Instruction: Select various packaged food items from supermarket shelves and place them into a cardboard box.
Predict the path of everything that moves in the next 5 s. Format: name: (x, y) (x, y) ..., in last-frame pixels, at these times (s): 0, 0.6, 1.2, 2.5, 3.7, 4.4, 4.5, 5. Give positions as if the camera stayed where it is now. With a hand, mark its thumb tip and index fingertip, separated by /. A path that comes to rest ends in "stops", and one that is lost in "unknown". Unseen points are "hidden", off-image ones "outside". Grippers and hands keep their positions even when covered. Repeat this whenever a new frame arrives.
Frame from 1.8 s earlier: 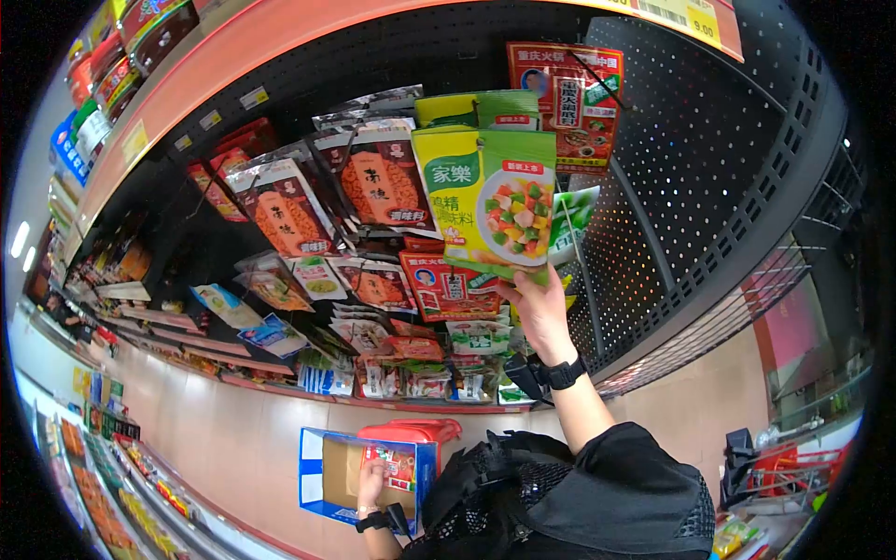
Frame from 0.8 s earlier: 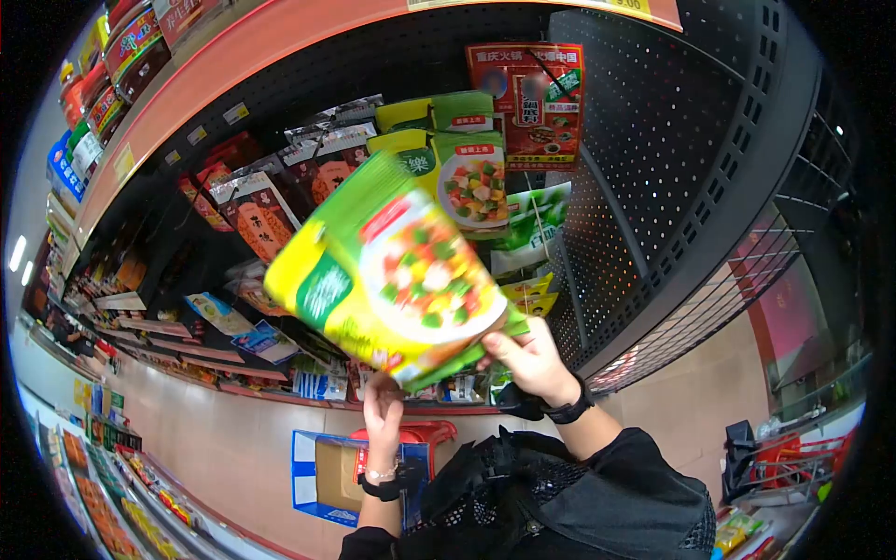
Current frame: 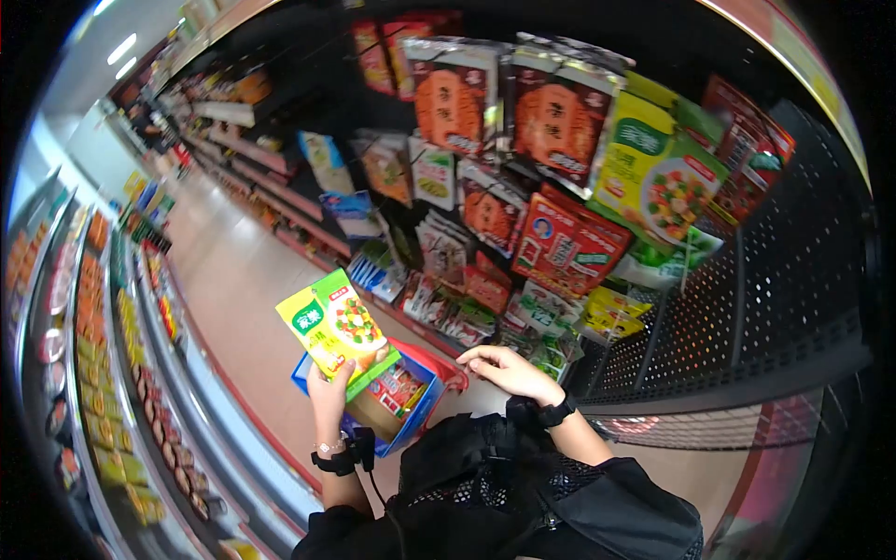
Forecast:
yellow-green chicken seasoning packets: (337, 330) (347, 397) (387, 389) stops
yellow-green chicken seasoning packets: (655, 179) (655, 179) (655, 179) (649, 175) (675, 214) (553, 233) (510, 243) (300, 340)
left hand: (351, 357)/(340, 345) (348, 404)/(343, 400) (395, 387)/(390, 396) (387, 334)/(387, 332) (585, 262)/(597, 259) (518, 295)/(519, 265) (487, 298)/(487, 271) (308, 368)/(306, 366)
right hand: (471, 362)/(460, 360) (441, 374)/(431, 375) (516, 376)/(507, 371) (650, 251)/(673, 230) (673, 300)/(661, 278) (587, 321)/(583, 290) (558, 320)/(554, 289) (436, 344)/(423, 337)

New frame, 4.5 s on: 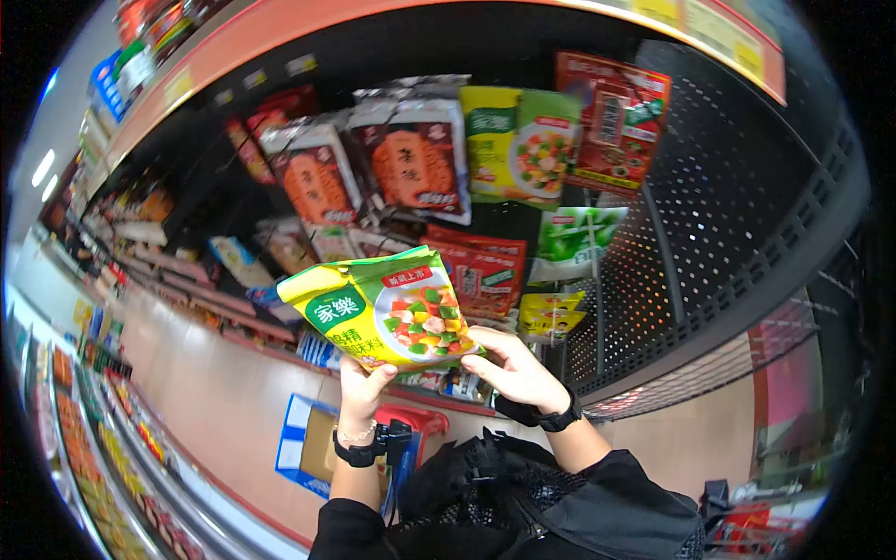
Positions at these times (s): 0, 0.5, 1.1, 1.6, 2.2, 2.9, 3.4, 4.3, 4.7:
yellow-green chicken seasoning packets: (381, 311) (262, 437) (357, 453) (370, 449) (345, 450) stops
maroon and orange seasoning packets: (412, 162) (412, 162) (412, 162) (412, 162) (412, 162) (413, 173) (413, 192) (476, 340) (387, 363)
left hand: (390, 359)/(386, 333) (278, 459)/(277, 459) (348, 462)/(348, 470) (365, 447)/(366, 448) (390, 346)/(395, 331) (393, 214)/(411, 221) (404, 254)/(413, 225) (433, 370)/(412, 322) (378, 416)/(373, 397)
right hand: (464, 357)/(452, 329) (373, 408)/(361, 405) (402, 397)/(394, 397) (457, 395)/(453, 390) (479, 383)/(468, 381) (529, 382)/(520, 377) (515, 383)/(504, 378) (485, 394)/(485, 351) (426, 391)/(423, 388)

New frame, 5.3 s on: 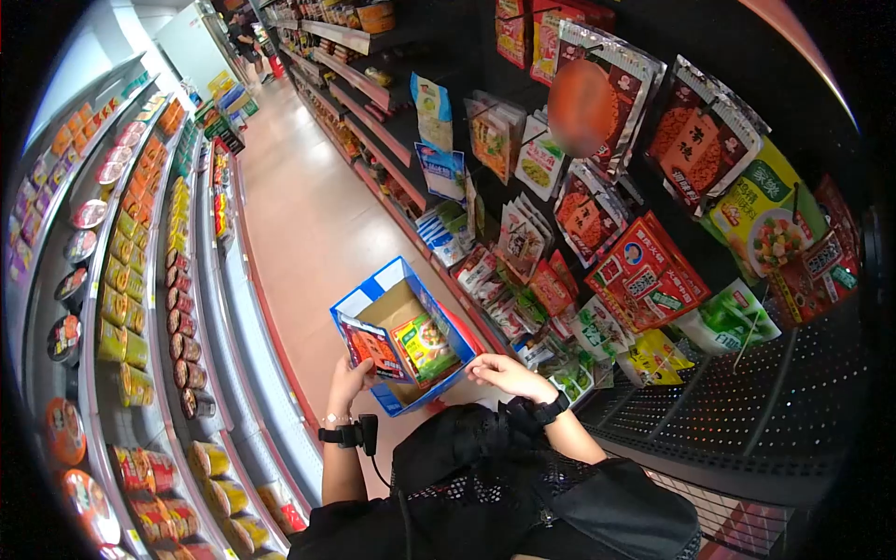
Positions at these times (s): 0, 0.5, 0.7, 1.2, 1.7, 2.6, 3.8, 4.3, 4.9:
maroon and orange seasoning packets: (372, 347) (409, 343) (418, 336) stops
maroon and orange seasoning packets: (700, 143) (700, 143) (700, 143) (700, 143) (700, 143) (695, 155) (629, 409) (580, 357) (484, 362)
left hand: (369, 353)/(370, 350) (404, 342)/(401, 344) (418, 345)/(418, 342) (430, 322)/(436, 323) (455, 259)/(457, 257) (656, 182)/(665, 201) (576, 362)/(611, 362) (528, 348)/(546, 332) (474, 381)/(475, 351)
right hand: (473, 368)/(467, 370) (520, 369)/(512, 369) (543, 380)/(536, 380) (558, 399)/(551, 399) (621, 376)/(615, 368) (619, 404)/(615, 393) (581, 379)/(588, 361) (570, 358)/(576, 335) (506, 378)/(507, 369)

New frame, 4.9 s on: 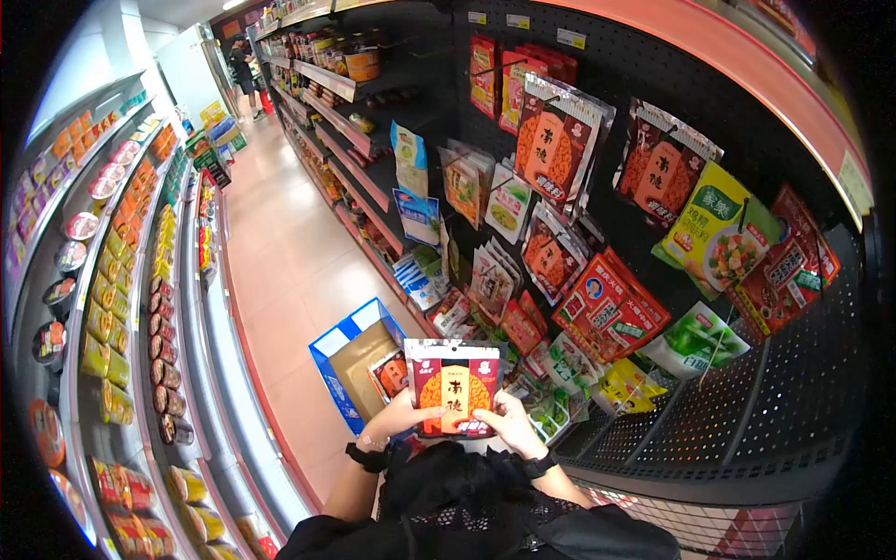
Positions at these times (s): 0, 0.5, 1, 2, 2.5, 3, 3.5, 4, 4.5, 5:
maroon and orange seasoning packets: (452, 391) (471, 419) (427, 462) (402, 459) (354, 381) (377, 381) (390, 361) (396, 362) (397, 372) (397, 372)
left hand: (444, 410)/(446, 383) (467, 438)/(470, 418) (406, 490)/(417, 457) (378, 486)/(386, 473) (353, 393)/(352, 388) (380, 377)/(377, 385) (388, 358)/(388, 356) (384, 336)/(389, 343) (451, 239)/(439, 212) (535, 167)/(543, 180)
right hand: (475, 407)/(475, 399) (498, 438)/(490, 429) (433, 487)/(434, 474) (408, 482)/(413, 474) (494, 446)/(487, 442) (551, 436)/(544, 434) (545, 431)/(537, 429) (538, 433)/(531, 431) (525, 426)/(517, 425) (538, 432)/(532, 431)

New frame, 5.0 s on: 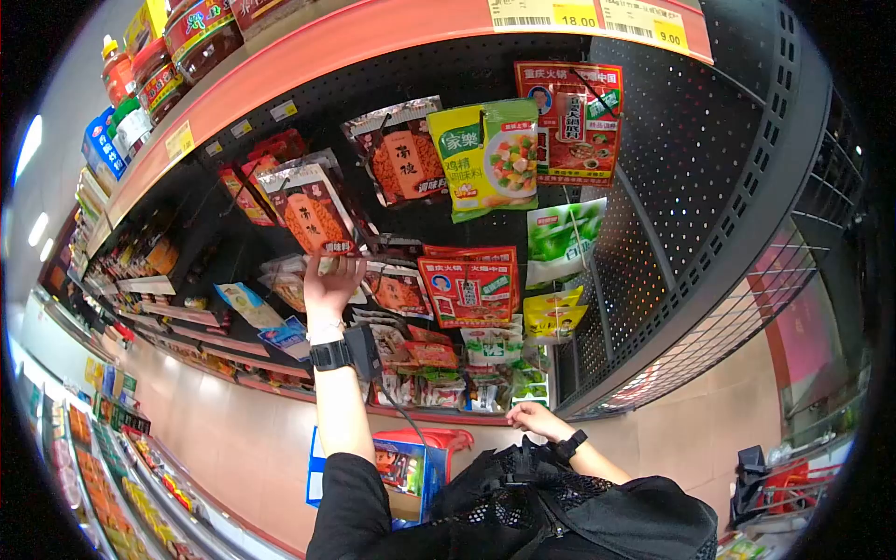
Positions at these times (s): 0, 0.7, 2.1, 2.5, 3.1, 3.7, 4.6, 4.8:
maroon and orange seasoning packets: (314, 213) (283, 253) (451, 369) (449, 389) (460, 452) (413, 513) (345, 519) (347, 497)
left hand: (317, 243)/(332, 246) (265, 284)/(277, 267) (444, 403)/(428, 357) (434, 423)/(424, 403) (463, 473)/(464, 466) (412, 532)/(415, 525) (339, 530)/(350, 525) (340, 502)/(356, 508)
right hand: (512, 412)/(508, 415) (501, 413)/(495, 417) (492, 398)/(470, 382) (478, 398)/(473, 389) (469, 436)/(462, 434) (429, 498)/(427, 487) (407, 505)/(405, 504) (411, 494)/(409, 494)

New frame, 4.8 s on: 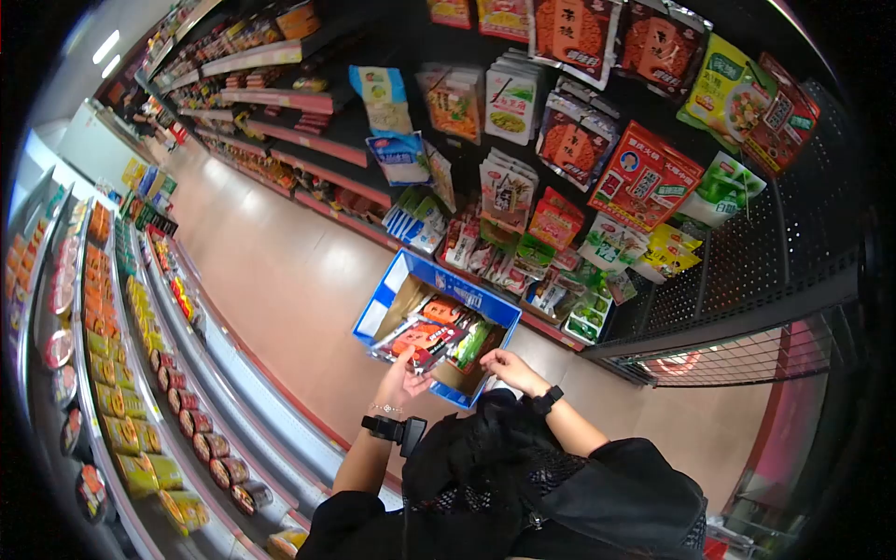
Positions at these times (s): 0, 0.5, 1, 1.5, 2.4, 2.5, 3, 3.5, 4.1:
blue cardboard box: (437, 328) (437, 328) (437, 328) (437, 328) (439, 327) (438, 328) (437, 326) (435, 323) (444, 308)
maroon and orange seasoning packets: (417, 340) (424, 305) (436, 313) (421, 308) stops
left hand: (410, 343)/(420, 356) (428, 300)/(432, 315) (445, 311)/(446, 316) (423, 282)/(430, 286) (370, 321)/(373, 318) (369, 320)/(371, 318) (366, 317)/(368, 315) (367, 321)/(371, 315) (377, 301)/(380, 303)
right hand: (487, 360)/(482, 359) (503, 360)/(499, 358) (469, 407)/(483, 393) (475, 404)/(486, 397) (477, 392)/(494, 387) (477, 389)/(492, 385) (476, 390)/(493, 384) (472, 388)/(487, 380) (486, 373)/(499, 368)

